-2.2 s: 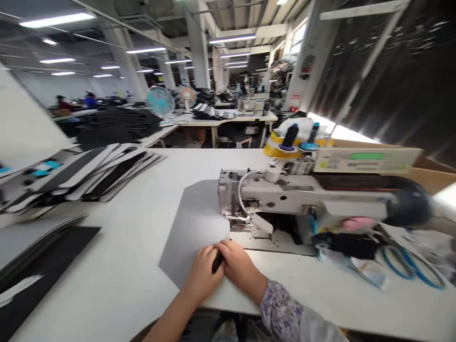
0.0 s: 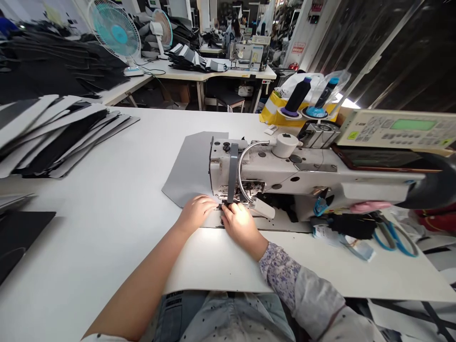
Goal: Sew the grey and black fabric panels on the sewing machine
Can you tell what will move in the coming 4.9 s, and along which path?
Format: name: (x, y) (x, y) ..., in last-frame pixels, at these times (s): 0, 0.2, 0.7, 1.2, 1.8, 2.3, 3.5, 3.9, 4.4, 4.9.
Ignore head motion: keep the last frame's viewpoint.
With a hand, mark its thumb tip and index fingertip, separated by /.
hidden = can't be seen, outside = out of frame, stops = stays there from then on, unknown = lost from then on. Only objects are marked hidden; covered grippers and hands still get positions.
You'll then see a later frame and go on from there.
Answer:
grey fabric panel: (192, 171) (192, 170) (191, 169) (191, 170) (136, 259) (140, 261) (170, 250) (167, 252) (155, 266) (149, 267)
black fabric panel: (18, 242) (18, 242) (18, 242) (18, 242) (18, 242) (18, 242) (18, 242) outside (136, 248) (148, 237)
left hand: (214, 207)/(218, 207) (215, 205)/(219, 205) (214, 204)/(219, 204) (194, 198)/(195, 197) (215, 249)/(217, 246) (217, 220)/(226, 210) (106, 227)/(97, 215) outside (170, 252)/(195, 236) (215, 241)/(221, 219)
right hand: (224, 216)/(223, 206) (224, 215)/(223, 205) (224, 215)/(223, 205) (225, 215)/(223, 207) (222, 219)/(229, 224) (225, 220)/(228, 227) (221, 226)/(232, 234) (220, 229)/(233, 237) (224, 220)/(231, 229) (221, 225)/(227, 231)

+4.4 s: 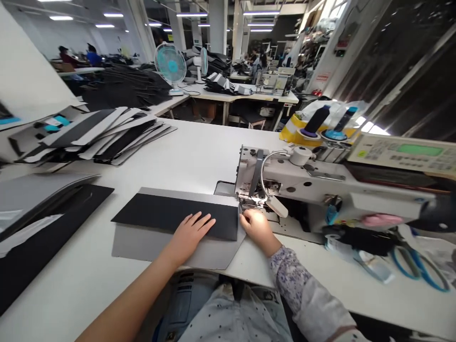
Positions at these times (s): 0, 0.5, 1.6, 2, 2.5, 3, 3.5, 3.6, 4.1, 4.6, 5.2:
grey fabric panel: (182, 240) (177, 239) (184, 240) (178, 232) (182, 218) (188, 201) (189, 199) (188, 200) (172, 243) (174, 241) (180, 225)
black fabric panel: (177, 216) (184, 212) (184, 212) (183, 208) (187, 197) (191, 183) (192, 181) (192, 182) (172, 219) (174, 217) (181, 202)
left hand: (195, 231)/(215, 222) (232, 231)/(238, 213) (195, 213)/(196, 200) (232, 218)/(234, 205) (234, 212)/(245, 209) (231, 198)/(234, 199) (230, 208)/(234, 203) (228, 210)/(230, 203) (231, 212)/(236, 207) (235, 211)/(240, 206) (227, 210)/(240, 209)
right hand: (241, 214)/(246, 224) (238, 217)/(243, 225) (205, 261)/(201, 252) (247, 210)/(242, 208) (245, 213)/(241, 213) (243, 209)/(240, 207) (245, 208)/(242, 205) (245, 207)/(244, 206) (242, 208)/(242, 210) (239, 217)/(236, 208) (272, 211)/(270, 207)

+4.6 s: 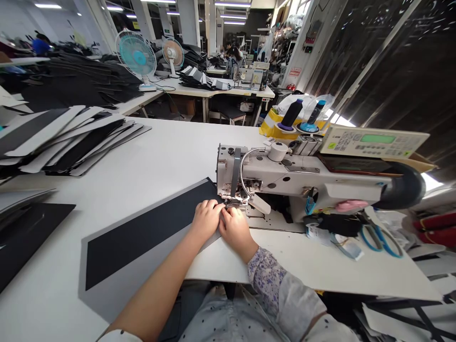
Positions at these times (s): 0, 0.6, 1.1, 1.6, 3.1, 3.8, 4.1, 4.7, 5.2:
grey fabric panel: (153, 258) (160, 239) (163, 225) (184, 260) (203, 253) (203, 256) (203, 249) (206, 249) (206, 251)
black fabric panel: (151, 232) (159, 214) (164, 204) (154, 240) (177, 222) (175, 228) (177, 222) (181, 212) (179, 214)
left hand: (219, 215)/(225, 208) (211, 215)/(225, 211) (214, 203)/(222, 203) (217, 210)/(220, 204) (218, 207)/(221, 202) (220, 214)/(226, 208) (220, 210)/(224, 206) (221, 215)/(222, 205) (220, 219)/(221, 209)
right hand: (224, 221)/(221, 211) (257, 210)/(255, 206) (264, 212)/(259, 206) (266, 211)/(262, 206) (232, 210)/(228, 205) (232, 205)/(230, 203) (232, 206)/(232, 205) (280, 226)/(276, 221) (318, 233)/(315, 234)

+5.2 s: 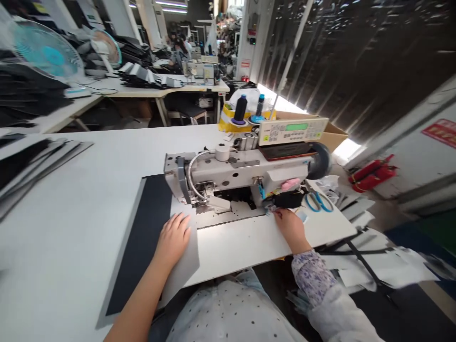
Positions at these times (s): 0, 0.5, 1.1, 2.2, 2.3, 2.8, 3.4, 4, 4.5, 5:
grey fabric panel: (180, 264) (180, 264) (182, 268) (177, 256) (177, 252) (175, 245) (175, 229) (175, 219) (175, 214) (176, 211)
black fabric panel: (141, 237) (141, 238) (146, 232) (142, 233) (143, 229) (146, 220) stops
small white and blue label: (272, 209) (271, 209) (259, 216) (215, 214) (215, 214) (215, 217) (214, 221) hidden hidden hidden
small black webbing tab: hidden hidden hidden hidden hidden hidden hidden (201, 229) (199, 228) (194, 224)
left hand: (188, 228)/(189, 218) (188, 232)/(188, 221) (197, 231)/(198, 224) (186, 213)/(187, 214) (185, 211)/(186, 214) (186, 215)/(188, 213) (212, 230)/(209, 222) (194, 236)/(194, 230) (186, 229)/(190, 232) (188, 226)/(190, 228)
right hand: (275, 213)/(275, 214) (277, 214)/(275, 215) (258, 215)/(258, 218) (219, 213)/(215, 211) (231, 211)/(228, 209) (240, 210)/(237, 207) (218, 222)/(216, 220) (199, 231)/(196, 231) (196, 233)/(198, 231) (191, 226)/(199, 224)

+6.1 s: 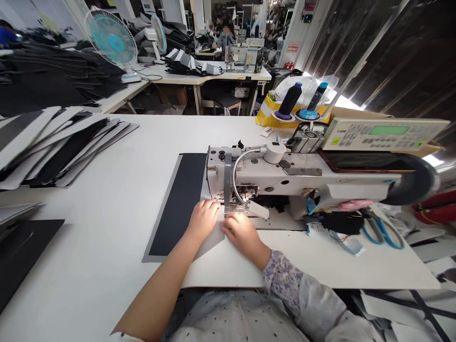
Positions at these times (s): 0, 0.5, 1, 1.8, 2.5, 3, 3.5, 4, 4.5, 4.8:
grey fabric panel: (207, 197) (206, 192) (206, 186) (168, 216) (176, 209) (175, 204) (180, 184) (180, 175) (151, 208) (145, 221)
black fabric panel: (181, 201) (186, 186) (187, 177) (153, 250) (158, 236) (159, 226) (168, 199) (168, 189) (143, 235) (135, 254)
small white and blue label: hidden hidden hidden (188, 193) (191, 189) (192, 188) (193, 172) (193, 165) (168, 187) (162, 196)
small black webbing tab: hidden hidden hidden (180, 186) (184, 182) (184, 181) (188, 165) (187, 159) (157, 185) (147, 196)
small black webbing tab: hidden hidden hidden (198, 194) (201, 192) (201, 189) (203, 173) (202, 166) (180, 183) (173, 190)
left hand: (218, 209)/(220, 208) (212, 217)/(215, 213) (212, 205)/(214, 204) (216, 220)/(225, 215) (220, 239)/(226, 225) (218, 235)/(228, 228) (212, 212)/(219, 209) (211, 203)/(216, 202) (209, 207)/(211, 204) (218, 214)/(225, 208)
right hand: (225, 225)/(222, 223) (223, 226)/(220, 221) (223, 217)/(221, 208) (221, 231)/(228, 237) (228, 231)/(232, 237) (225, 235)/(226, 236) (224, 219)/(222, 214) (225, 213)/(224, 208) (224, 211)/(227, 211) (227, 211)/(226, 213)

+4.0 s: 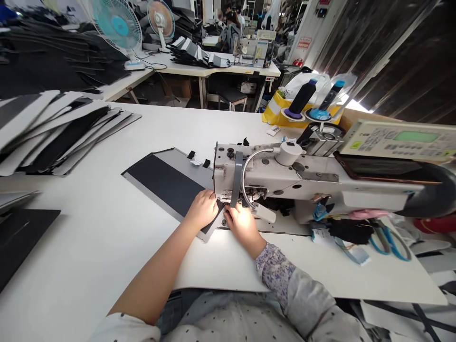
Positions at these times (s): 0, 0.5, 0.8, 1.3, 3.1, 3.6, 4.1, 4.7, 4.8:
grey fabric panel: (184, 172) (150, 208) (142, 223) (146, 209) (149, 340) stops
black fabric panel: (171, 187) (148, 229) (142, 248) (146, 233) (186, 266) stops
light grey strip with black edge: hidden hidden hidden hidden (425, 327) (438, 318) (190, 271) (194, 278) (194, 283)
small white and blue label: (197, 161) (170, 185) (162, 194) (166, 187) hidden hidden (131, 281) stops
small black webbing tab: (191, 155) (157, 182) (147, 193) (153, 184) hidden hidden (108, 311) stops
small black webbing tab: (207, 163) (182, 180) (175, 188) (178, 181) hidden hidden (136, 262) stops
left hand: (213, 202)/(219, 201) (211, 206)/(213, 203) (220, 214)/(228, 208) (219, 214)/(226, 208) unknown
right hand: (227, 213)/(226, 208) (226, 211)/(229, 211) (229, 211)/(228, 213) (224, 217)/(222, 214) (396, 312)/(395, 312) outside (204, 273)/(196, 262) (201, 285)/(198, 279) (201, 289)/(203, 286)

